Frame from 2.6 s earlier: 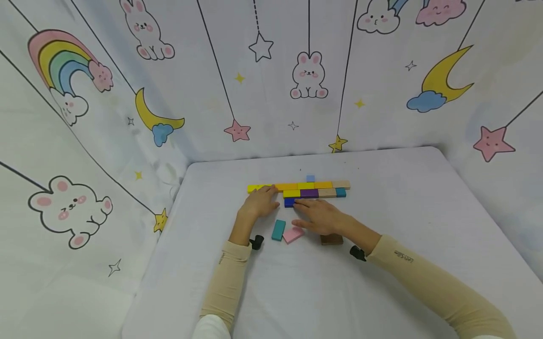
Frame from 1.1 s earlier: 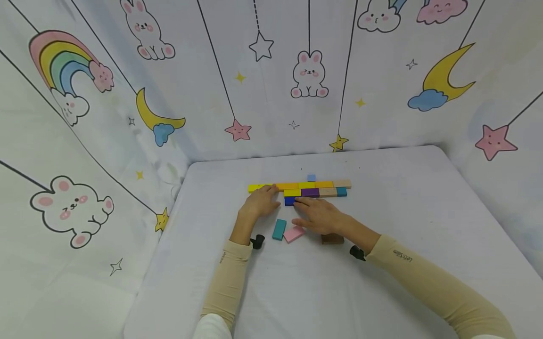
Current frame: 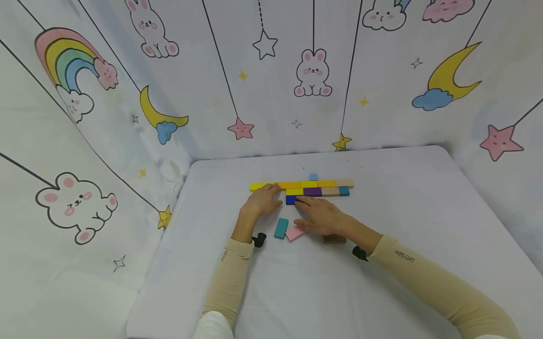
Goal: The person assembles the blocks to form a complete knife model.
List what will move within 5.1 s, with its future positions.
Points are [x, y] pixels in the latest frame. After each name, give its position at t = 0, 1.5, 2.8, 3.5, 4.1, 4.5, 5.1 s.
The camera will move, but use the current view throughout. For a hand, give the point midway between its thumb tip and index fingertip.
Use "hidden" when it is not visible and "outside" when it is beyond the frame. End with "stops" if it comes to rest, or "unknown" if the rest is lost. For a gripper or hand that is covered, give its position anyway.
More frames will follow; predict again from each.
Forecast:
pink block: [296, 233] [295, 233] [311, 217] [315, 205] [314, 200] stops

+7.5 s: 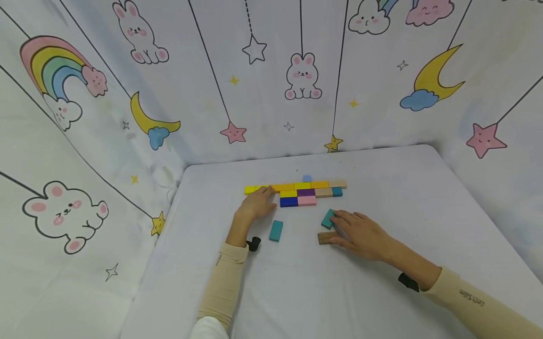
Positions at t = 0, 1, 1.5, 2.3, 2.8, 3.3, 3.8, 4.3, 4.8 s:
teal block: [328, 218] [331, 209] [329, 205] [326, 201] stops
right hand: [334, 231] [333, 223] [331, 219] [326, 214] [325, 213] stops

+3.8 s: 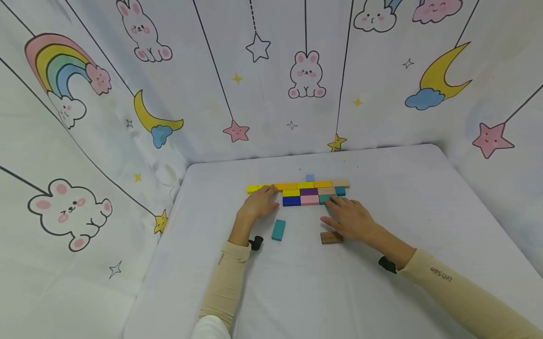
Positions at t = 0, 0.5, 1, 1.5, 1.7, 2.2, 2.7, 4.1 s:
brown wooden block: [332, 237] [332, 237] [332, 237] [332, 237] [332, 237] [331, 237] [328, 234] [308, 223]
right hand: [327, 212] [327, 212] [326, 211] [326, 225] [329, 238] [334, 253] [330, 252] [311, 240]

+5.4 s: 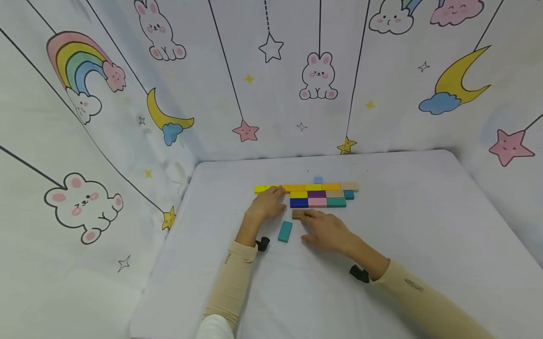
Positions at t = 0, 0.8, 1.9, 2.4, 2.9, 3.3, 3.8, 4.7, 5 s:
teal block: [285, 231] [285, 231] [285, 231] [285, 231] [288, 231] [297, 229] [307, 230] [321, 222] [320, 219]
right hand: [303, 229] [300, 225] [292, 236] [290, 244] [295, 244] [303, 244] [312, 248] [324, 241] [323, 237]

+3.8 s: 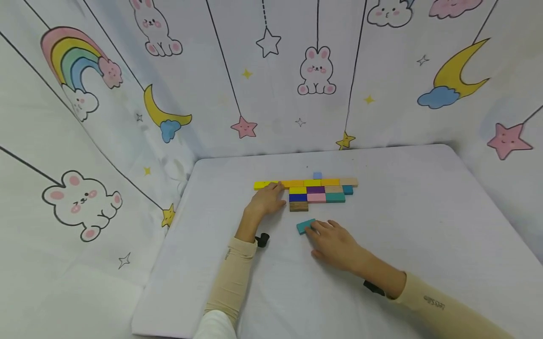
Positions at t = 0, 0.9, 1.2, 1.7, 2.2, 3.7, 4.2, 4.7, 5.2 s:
teal block: [306, 226] [320, 218] [319, 214] [318, 210] stops
right hand: [311, 243] [323, 236] [322, 232] [320, 227] [319, 223] [313, 203] [313, 189] stops

